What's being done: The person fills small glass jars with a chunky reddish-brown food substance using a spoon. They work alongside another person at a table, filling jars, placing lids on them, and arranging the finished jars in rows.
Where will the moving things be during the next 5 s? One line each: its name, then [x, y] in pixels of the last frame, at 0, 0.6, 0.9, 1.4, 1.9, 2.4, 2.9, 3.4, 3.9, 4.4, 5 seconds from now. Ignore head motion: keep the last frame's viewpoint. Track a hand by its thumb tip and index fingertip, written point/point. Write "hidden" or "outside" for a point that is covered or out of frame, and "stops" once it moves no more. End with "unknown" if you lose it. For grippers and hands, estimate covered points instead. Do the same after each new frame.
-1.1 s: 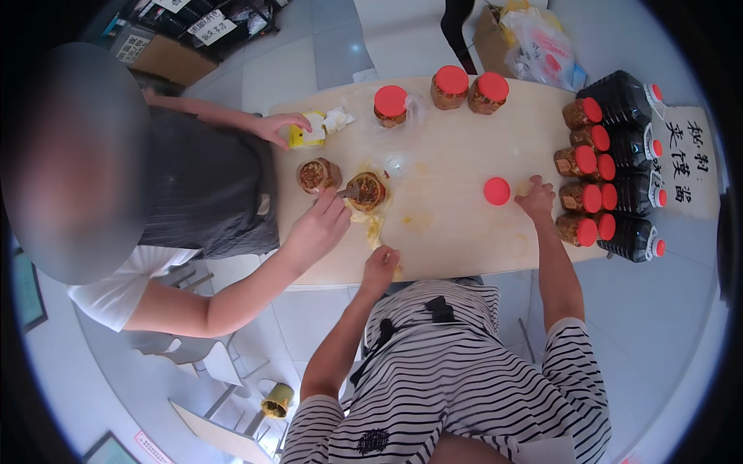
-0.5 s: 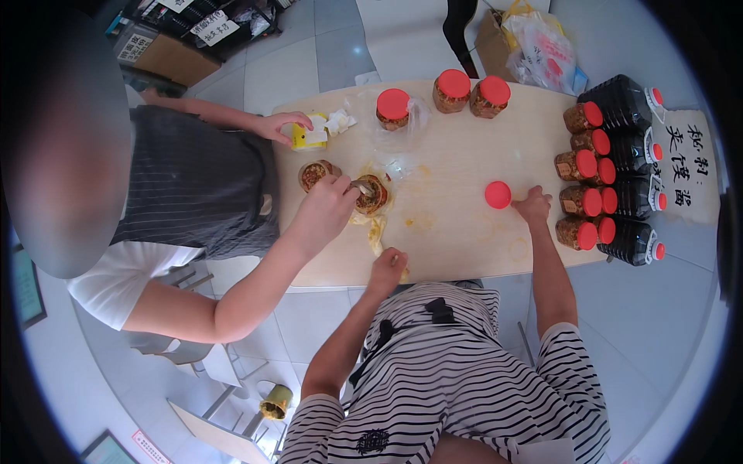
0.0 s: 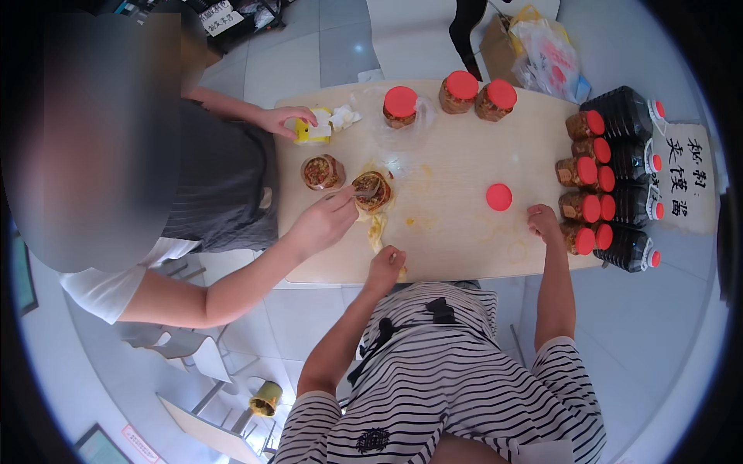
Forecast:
clear round inner lid: [490, 194] [417, 183] [369, 187] [371, 189] [372, 189] stops
small oil-stained tissue wad: [403, 273] [392, 271] [390, 277] [389, 274] [386, 271] [343, 223] [356, 185] [377, 177] [356, 192] [363, 172] [359, 194]
left hand: [404, 253]/[400, 258] [388, 254]/[387, 259] [387, 259]/[387, 265] [386, 256]/[386, 260] [382, 252]/[382, 256] [350, 217]/[347, 212] [360, 192]/[356, 186] [371, 181]/[373, 176] [358, 196]/[352, 198] [366, 188]/[368, 182] [356, 198]/[354, 190]
right hand: [527, 221]/[527, 213] [406, 187]/[404, 183] [386, 203]/[378, 203] [378, 205]/[376, 193] [379, 205]/[376, 183] [377, 214]/[367, 194] [391, 214]/[374, 198] [384, 217]/[370, 199] [384, 220]/[370, 198] [388, 217]/[375, 201] [375, 208]/[364, 189]

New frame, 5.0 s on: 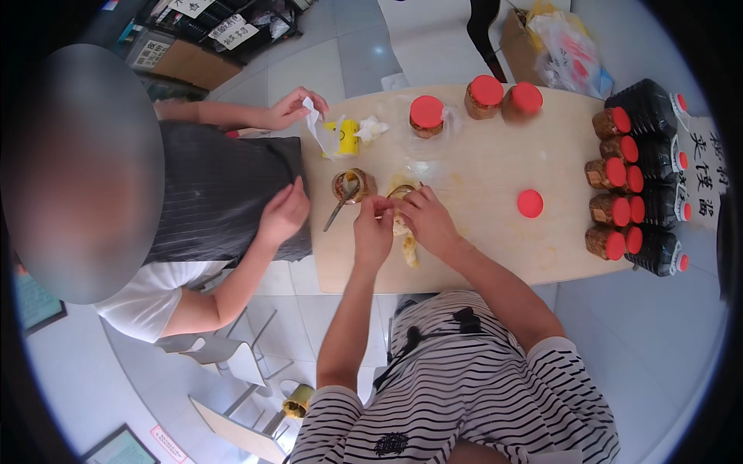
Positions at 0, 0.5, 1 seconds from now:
small oil-stained tissue wad: [390, 206] [408, 183] [406, 184]
left hand: [388, 211]/[385, 203] [403, 212]/[389, 196] [412, 220]/[391, 197]
right hand: [407, 219]/[395, 202] [416, 190]/[412, 182] [414, 184]/[401, 180]

